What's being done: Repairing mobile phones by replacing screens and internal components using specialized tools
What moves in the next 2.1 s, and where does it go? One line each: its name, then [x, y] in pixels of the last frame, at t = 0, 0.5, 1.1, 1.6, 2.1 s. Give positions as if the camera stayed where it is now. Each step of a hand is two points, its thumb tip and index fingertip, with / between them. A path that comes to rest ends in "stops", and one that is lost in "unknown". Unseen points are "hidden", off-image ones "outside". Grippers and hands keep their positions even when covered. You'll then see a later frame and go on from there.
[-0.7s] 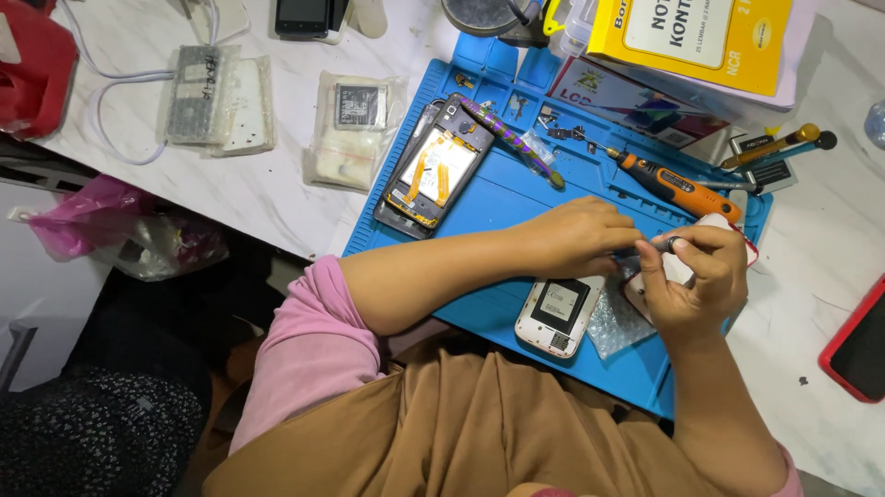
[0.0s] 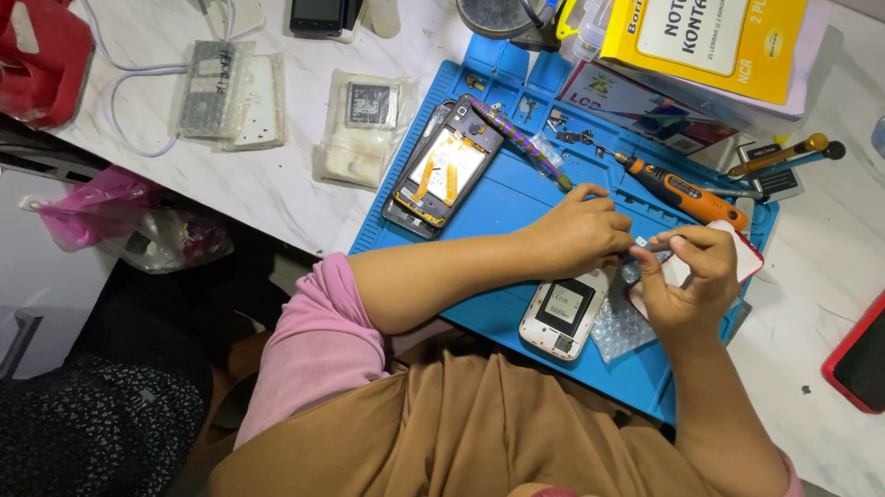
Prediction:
right hand: [638, 245]/[676, 249] [647, 247]/[677, 243] [649, 250]/[669, 245] [650, 243]/[670, 239] [650, 242]/[686, 233]

